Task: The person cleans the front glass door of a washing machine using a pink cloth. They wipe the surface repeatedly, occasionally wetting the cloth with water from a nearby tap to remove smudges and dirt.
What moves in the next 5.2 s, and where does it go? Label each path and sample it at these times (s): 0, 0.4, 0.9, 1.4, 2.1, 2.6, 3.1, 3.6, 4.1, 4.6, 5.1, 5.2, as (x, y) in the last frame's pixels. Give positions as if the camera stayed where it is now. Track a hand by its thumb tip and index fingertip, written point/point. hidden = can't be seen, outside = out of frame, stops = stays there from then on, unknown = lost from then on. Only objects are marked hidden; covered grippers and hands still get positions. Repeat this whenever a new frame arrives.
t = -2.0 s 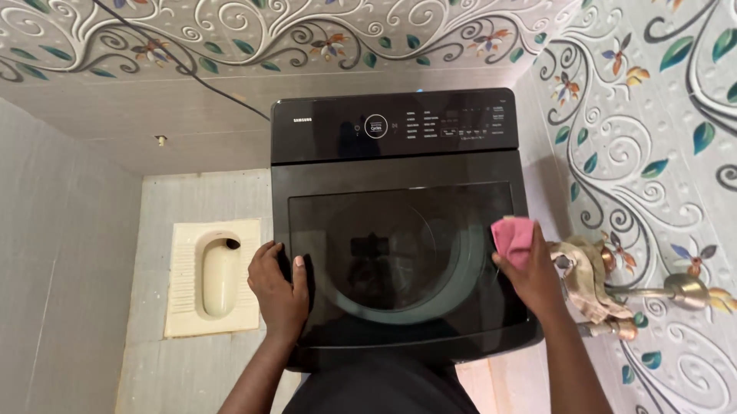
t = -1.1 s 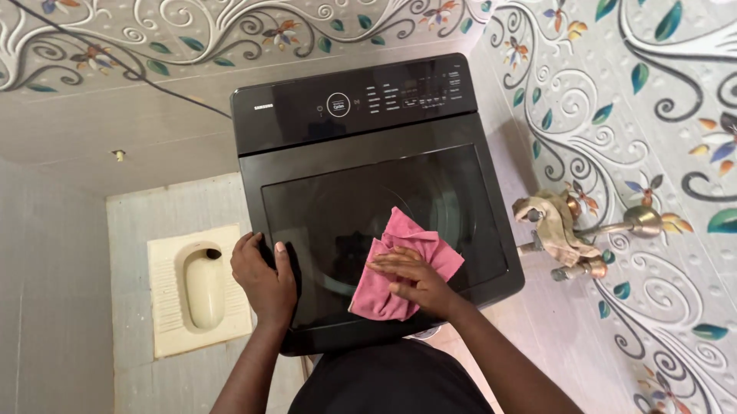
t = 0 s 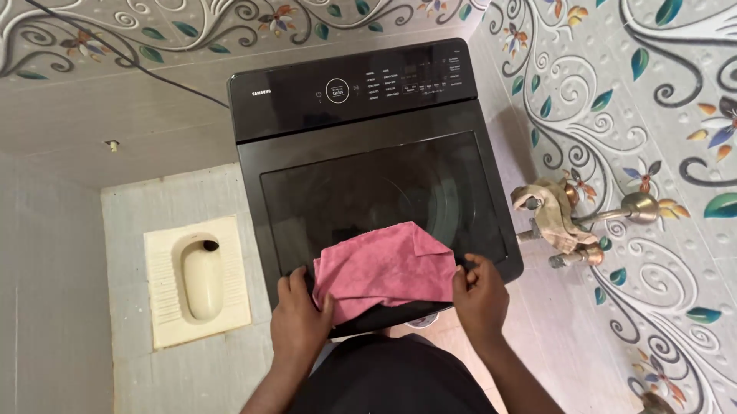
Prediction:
pink cloth: (386, 269) (376, 273) (390, 279) (369, 238) (370, 247) (371, 245) (375, 239) (374, 232) (364, 208) (355, 192) (334, 175) (325, 175)
left hand: (326, 292)/(304, 268) (318, 263)/(319, 258) (315, 267)/(307, 272) (312, 237)/(301, 225) (336, 311)/(305, 264) (356, 249)/(305, 221) (372, 241)/(332, 209) (379, 235)/(335, 199) (369, 213)/(325, 177) (361, 193)/(315, 159) (335, 174)/(295, 136) (329, 175)/(287, 137)
right hand: (458, 269)/(468, 260) (420, 251)/(425, 246) (460, 244)/(461, 245) (421, 229)/(422, 218) (432, 279)/(436, 255) (391, 224)/(408, 187) (388, 223)/(413, 189) (379, 220)/(408, 183) (369, 197)/(398, 159) (360, 180)/(391, 142) (335, 160)/(370, 123) (329, 161)/(362, 124)

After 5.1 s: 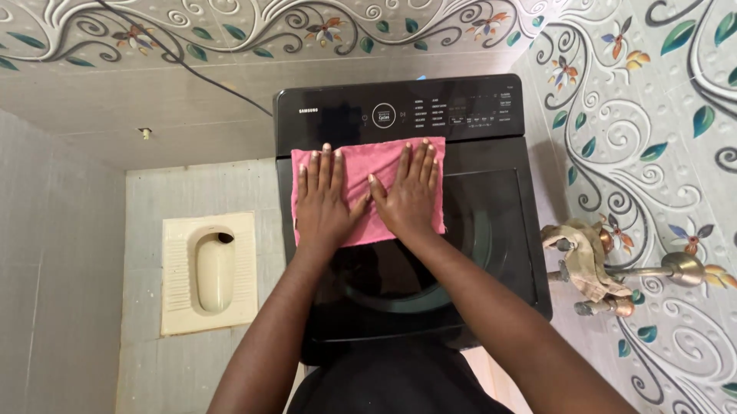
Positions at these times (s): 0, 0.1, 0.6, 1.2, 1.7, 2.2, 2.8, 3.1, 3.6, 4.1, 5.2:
pink cloth: (368, 193) (360, 192) (351, 201) (342, 247) (351, 294) (364, 315) (456, 296) (473, 282) (481, 246) (475, 201) (380, 183)
left hand: (370, 193)/(334, 149) (364, 193)/(327, 150) (341, 210)/(294, 171) (307, 255)/(287, 226) (323, 309)/(312, 276) (356, 332)/(336, 292) (451, 315)/(429, 262) (476, 292)/(448, 239) (488, 258)/(457, 205) (483, 212)/(453, 163) (376, 179)/(349, 133)
right hand: (371, 177)/(412, 144) (366, 179)/(403, 144) (342, 196)/(372, 154) (325, 250)/(343, 206) (334, 312)/(335, 269) (367, 341)/(364, 299) (467, 306)/(498, 270) (488, 282)/(522, 250) (497, 241)/(531, 211) (490, 192)/(524, 160) (388, 172)/(429, 134)

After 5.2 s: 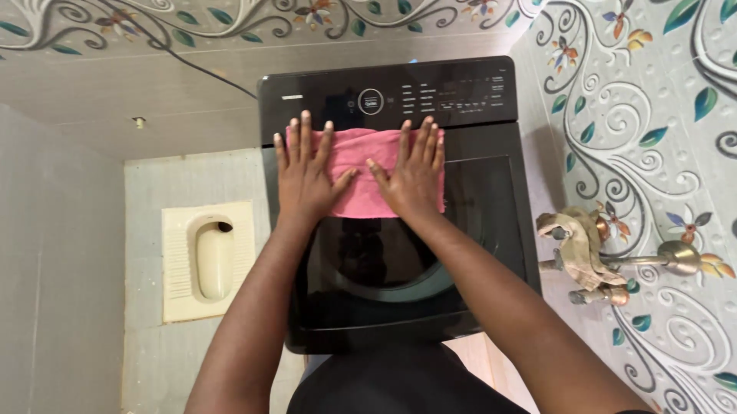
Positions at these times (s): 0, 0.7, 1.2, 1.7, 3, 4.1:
pink cloth: (362, 173) (316, 199) (309, 250) (325, 299) (468, 284) (430, 222)
left hand: (356, 169)/(327, 121) (288, 210)/(259, 185) (277, 276)/(240, 237) (311, 306)/(276, 267) (473, 298)/(470, 244) (417, 233)/(435, 184)
right hand: (369, 161)/(411, 120) (297, 213)/(317, 164) (292, 275)/(289, 228) (310, 321)/(303, 281) (481, 296)/(507, 257) (436, 233)/(471, 201)

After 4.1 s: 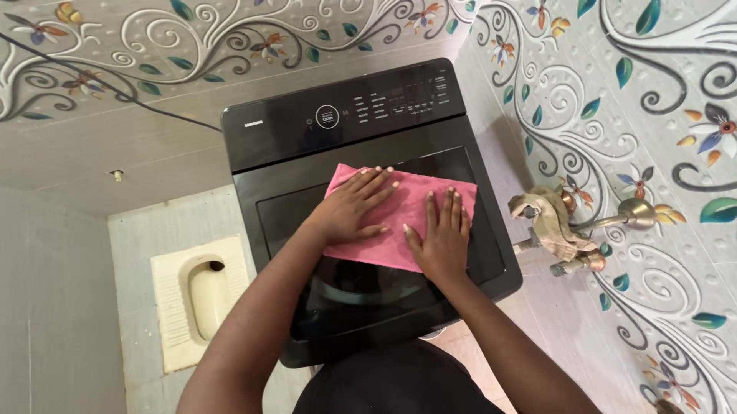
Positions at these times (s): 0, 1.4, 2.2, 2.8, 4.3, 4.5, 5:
pink cloth: (398, 219) (329, 261) (386, 293) (419, 275) (400, 177) (352, 190) (283, 228)
left hand: (388, 230)/(396, 182) (338, 271)/(294, 238) (391, 307)/(357, 257) (426, 281)/(403, 226) (382, 196)/(365, 162) (336, 212)/(309, 178) (292, 265)/(250, 246)
right hand: (407, 228)/(433, 193) (342, 258)/(346, 217) (408, 298)/(414, 255) (428, 274)/(453, 244) (378, 164)/(412, 127) (329, 182)/(355, 137) (253, 235)/(247, 185)

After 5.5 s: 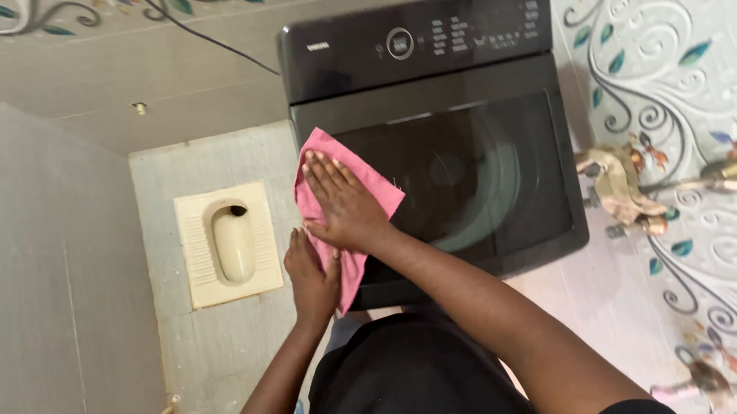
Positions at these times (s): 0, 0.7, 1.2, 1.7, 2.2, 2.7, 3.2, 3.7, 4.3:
pink cloth: (343, 213) (380, 224) (422, 193) (492, 197) (516, 200) (520, 180) (520, 135) (525, 142) (534, 208)
left hand: (337, 253)/(299, 231) (372, 255)/(355, 217) (434, 224)/(413, 170) (504, 229)/(497, 171) (539, 232)/(540, 176) (550, 203)/(548, 151) (551, 153)/(548, 100) (554, 167)/(552, 110) (561, 253)/(570, 192)
right hand: (307, 224)/(309, 164) (366, 217)/(378, 174) (423, 176)/(445, 136) (502, 182)/(532, 150) (558, 183)/(581, 159) (560, 149)/(569, 137) (549, 99)/(561, 92) (558, 121)/(572, 107) (570, 206)/(581, 186)

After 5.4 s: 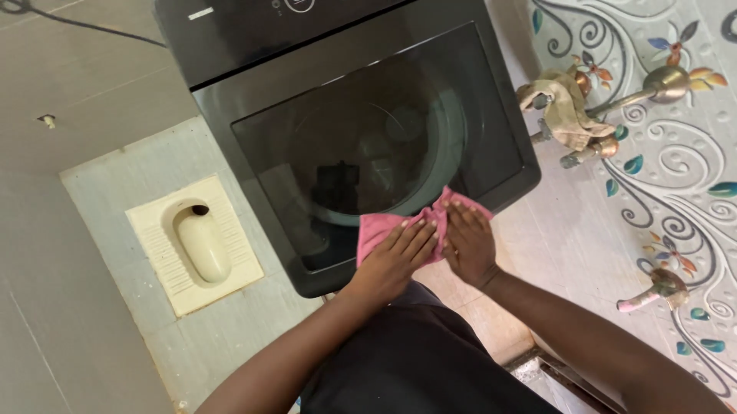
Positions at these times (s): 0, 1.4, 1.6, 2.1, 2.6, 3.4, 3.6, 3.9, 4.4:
pink cloth: (421, 230) (298, 232) (284, 208) (257, 139) (249, 69) outside (408, 1) (438, 68) (372, 90)
left hand: (410, 265)/(433, 232) (298, 253)/(260, 226) (279, 224)/(248, 205) (237, 149)/(216, 137) (267, 69)/(198, 41) outside outside (501, 69)/(477, 20) (403, 93)/(380, 40)
right hand: (444, 239)/(444, 214) (278, 237)/(271, 194) (257, 213)/(250, 165) (235, 150)/(219, 98) (237, 70)/(220, 4) outside (466, 18)/outside (492, 88)/(496, 77) (408, 111)/(405, 76)

